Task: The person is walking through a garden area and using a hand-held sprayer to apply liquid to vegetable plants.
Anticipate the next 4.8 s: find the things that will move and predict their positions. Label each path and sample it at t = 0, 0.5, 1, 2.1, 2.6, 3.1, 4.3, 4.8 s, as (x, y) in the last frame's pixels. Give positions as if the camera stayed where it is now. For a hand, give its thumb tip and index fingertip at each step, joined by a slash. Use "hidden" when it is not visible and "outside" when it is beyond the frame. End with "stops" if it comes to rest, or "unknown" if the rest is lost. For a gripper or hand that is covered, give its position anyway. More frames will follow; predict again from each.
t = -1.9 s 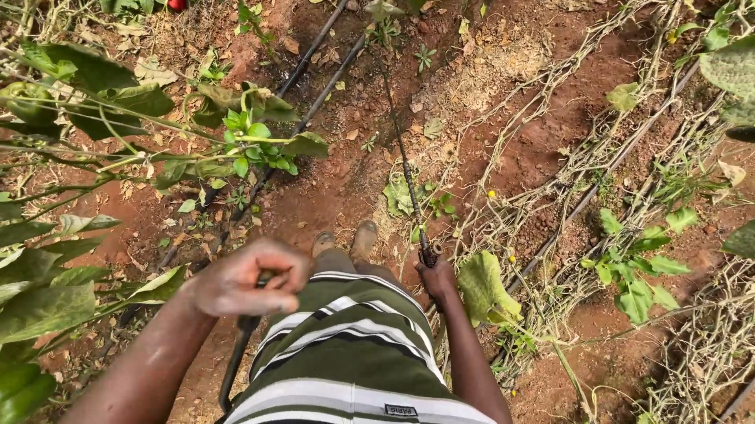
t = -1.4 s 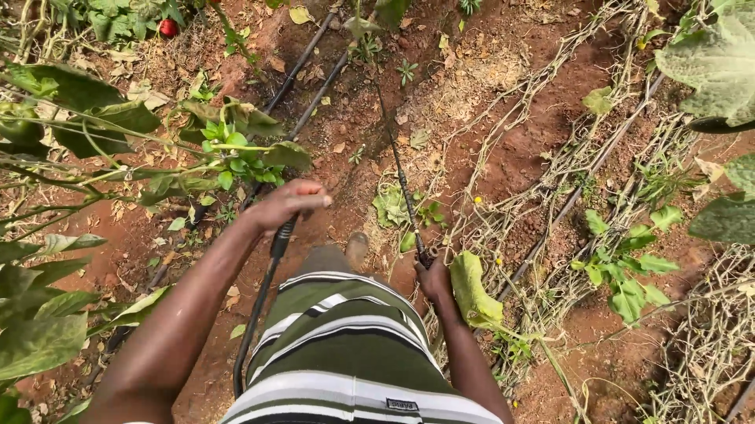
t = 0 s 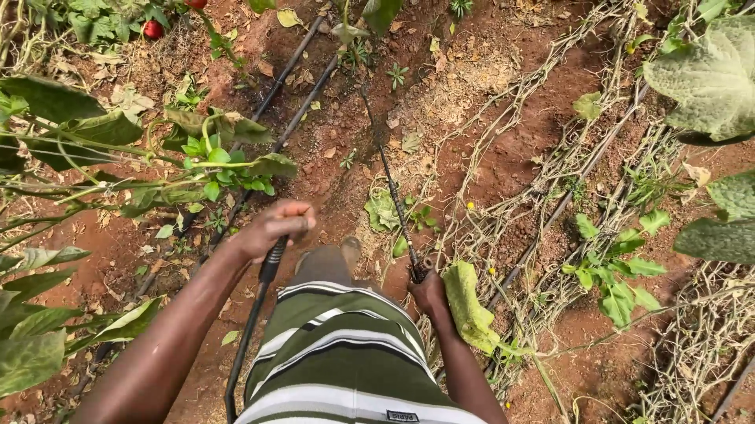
black spray wand: (393, 188) (393, 182) (404, 156) (419, 89) (421, 84) (427, 83) (425, 86) (423, 91)
black sprayer pump lever: (255, 312) (266, 293) (273, 241) (313, 199) (322, 208) (327, 160) (325, 201) (327, 185)
left hand: (315, 225)/(304, 236) (324, 198)/(321, 201) (339, 145)/(334, 153) (367, 83)/(355, 96) (359, 97)/(355, 101) (409, 89)/(371, 96) (363, 103)/(369, 106) (384, 87)/(379, 94)
right hand: (407, 290)/(412, 285) (412, 287)/(417, 283) (418, 251)/(433, 247) (442, 178)/(451, 173) (454, 175)/(460, 174) (459, 172)/(465, 174) (455, 183)/(464, 179) (449, 187)/(459, 187)

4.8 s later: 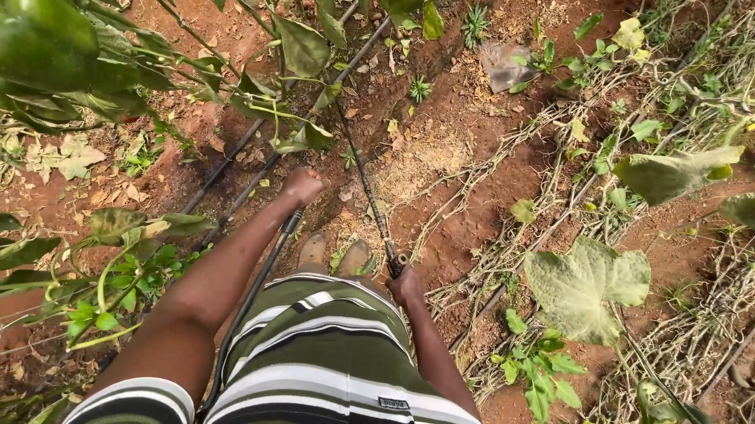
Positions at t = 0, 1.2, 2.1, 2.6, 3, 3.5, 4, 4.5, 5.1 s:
black spray wand: (367, 188) (417, 164) (420, 169) (424, 171) (421, 165) (424, 150) (451, 109) (468, 56) (474, 52)
black sprayer pump lever: (258, 283) (287, 263) (277, 252) (293, 233) (280, 219) (289, 214) (321, 164) (397, 135) (491, 44)
left hand: (326, 188)/(322, 192) (366, 179)/(356, 183) (334, 216)/(314, 207) (361, 165)/(360, 166) (357, 186)/(335, 176) (357, 140)/(349, 140) (384, 93)/(375, 97) (446, 71)/(442, 70) (539, 15)/(516, 5)
right hand: (381, 286)/(394, 283) (417, 263)/(424, 263) (428, 274)/(433, 277) (428, 275)/(435, 278) (426, 264)/(436, 268) (437, 244)/(457, 246) (468, 192)/(475, 201) (494, 141)/(500, 145) (514, 138)/(518, 145)

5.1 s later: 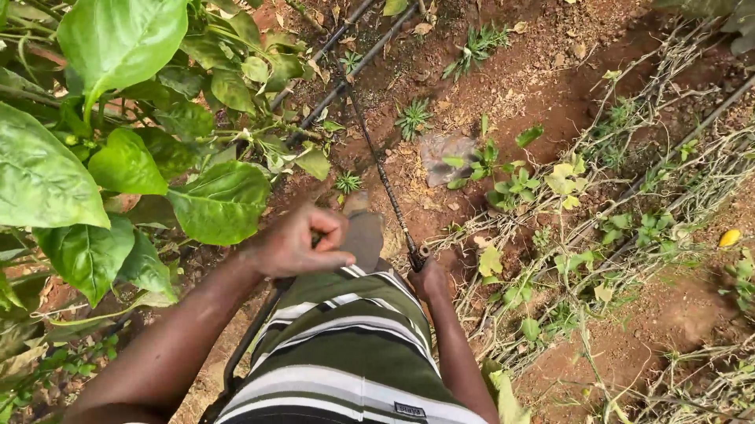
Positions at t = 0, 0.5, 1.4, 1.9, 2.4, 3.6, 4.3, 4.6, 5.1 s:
black spray wand: (383, 177) (383, 171) (381, 166) (416, 155) (439, 142) (454, 134) (457, 138) (458, 134) (474, 74)
black sprayer pump lever: (256, 324) (272, 272) (285, 233) (280, 232) (284, 211) (343, 224) (361, 216) (350, 210) (392, 92)
left hand: (347, 260)/(315, 255) (341, 172)/(338, 175) (344, 159)/(348, 161) (348, 154)/(349, 156) (372, 136)/(354, 137) (404, 137)/(403, 141) (422, 139)/(421, 140) (403, 128)/(407, 128) (462, 41)/(438, 30)
right hand: (408, 278)/(419, 277) (411, 272)/(424, 266) (411, 278)/(423, 276) (424, 251)/(436, 253) (432, 247)/(439, 249) (476, 237)/(481, 237) (480, 241)/(488, 237) (483, 237)/(488, 233) (509, 167)/(502, 173)

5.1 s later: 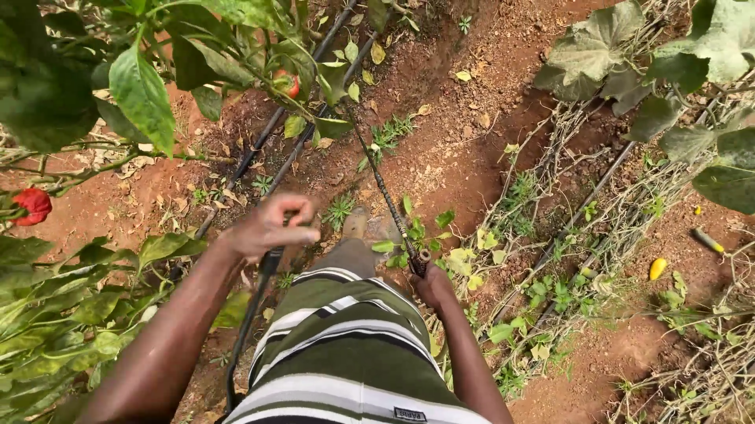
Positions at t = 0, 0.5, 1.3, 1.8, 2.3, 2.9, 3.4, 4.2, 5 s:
black spray wand: (381, 184) (392, 164) (402, 153) (413, 156) (415, 158) (447, 143) (459, 141) (457, 131) (469, 112)
black sprayer pump lever: (251, 310) (280, 283) (321, 270) (344, 277) (339, 263) (370, 265) (351, 242) (364, 199) (357, 186)
left hand: (318, 235)/(294, 229) (330, 186)/(327, 187) (360, 182)/(361, 180) (402, 174)/(386, 176) (375, 173)/(376, 170) (426, 195)/(400, 188) (401, 146)/(399, 146) (421, 115)/(421, 116) (408, 98)/(407, 97)
right hand: (423, 272)/(424, 269) (419, 260)/(438, 257) (443, 247)/(452, 241) (463, 250)/(474, 246) (459, 252)/(468, 245) (479, 229)/(482, 230) (481, 238)/(488, 234) (495, 223)/(503, 222) (512, 204)/(522, 203)

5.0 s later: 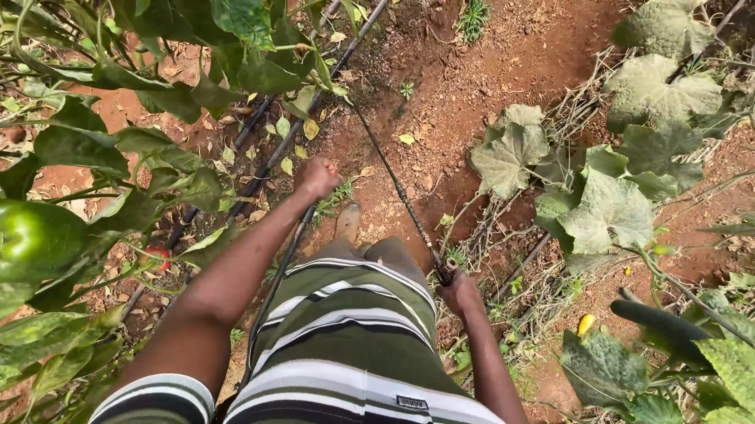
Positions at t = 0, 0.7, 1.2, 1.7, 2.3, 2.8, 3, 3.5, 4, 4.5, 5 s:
black spray wand: (401, 192) (410, 131) (424, 118) (423, 115) (423, 128) (411, 145) (404, 144) (444, 110) (468, 102) (479, 98) (482, 95)
black sprayer pump lever: (280, 277) (298, 276) (323, 251) (332, 263) (280, 321) (279, 269) (277, 262) (297, 255) (327, 249) (374, 261) (378, 213)
left hand: (337, 183)/(335, 182) (350, 214)/(318, 205) (360, 154)/(358, 158) (378, 154)/(364, 166) (323, 259)/(305, 278) (324, 181)/(326, 179) (321, 178)/(321, 178) (357, 164)/(339, 168) (365, 160)/(364, 159) (431, 187)/(408, 187) (437, 150)/(407, 140)
right hand: (434, 291)/(448, 286) (441, 228)/(453, 226) (454, 221)/(462, 214) (453, 216)/(461, 212) (450, 235)/(458, 226) (427, 250)/(436, 242) (421, 253)/(432, 247) (440, 218)/(452, 216) (468, 214)/(479, 219) (482, 208)/(498, 203) (495, 207)/(503, 205)

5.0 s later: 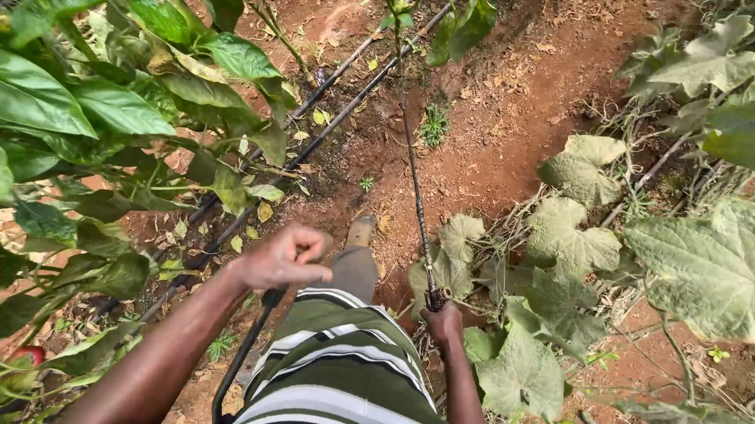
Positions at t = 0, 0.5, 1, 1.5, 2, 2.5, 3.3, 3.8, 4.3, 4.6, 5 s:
black spray wand: (420, 206) (427, 188) (430, 188) (458, 185) (455, 116) (476, 100) (478, 92) (475, 89) (499, 86) (509, 88) (501, 90)
black sprayer pump lever: (250, 339) (295, 267) (290, 254) (301, 218) (339, 213) (412, 183) (378, 184) (369, 178) (362, 170) (378, 129) (398, 115)
left hand: (330, 277)/(298, 266) (366, 196)/(364, 194) (359, 183)/(355, 177) (378, 149)/(360, 151) (383, 133)/(382, 131) (469, 131)/(438, 127) (423, 111)/(415, 116) (414, 79)/(417, 88) (408, 98)/(401, 106) (396, 109)/(417, 66) (421, 91)/(414, 67)
right hand: (420, 318)/(431, 315) (430, 298)/(460, 292) (435, 288)/(462, 284) (468, 253)/(471, 254) (463, 207)/(474, 207) (488, 186)/(495, 186) (491, 183)/(498, 188) (490, 187)/(496, 190) (498, 171)/(501, 177) (496, 174)/(517, 178) (490, 177)/(499, 181)

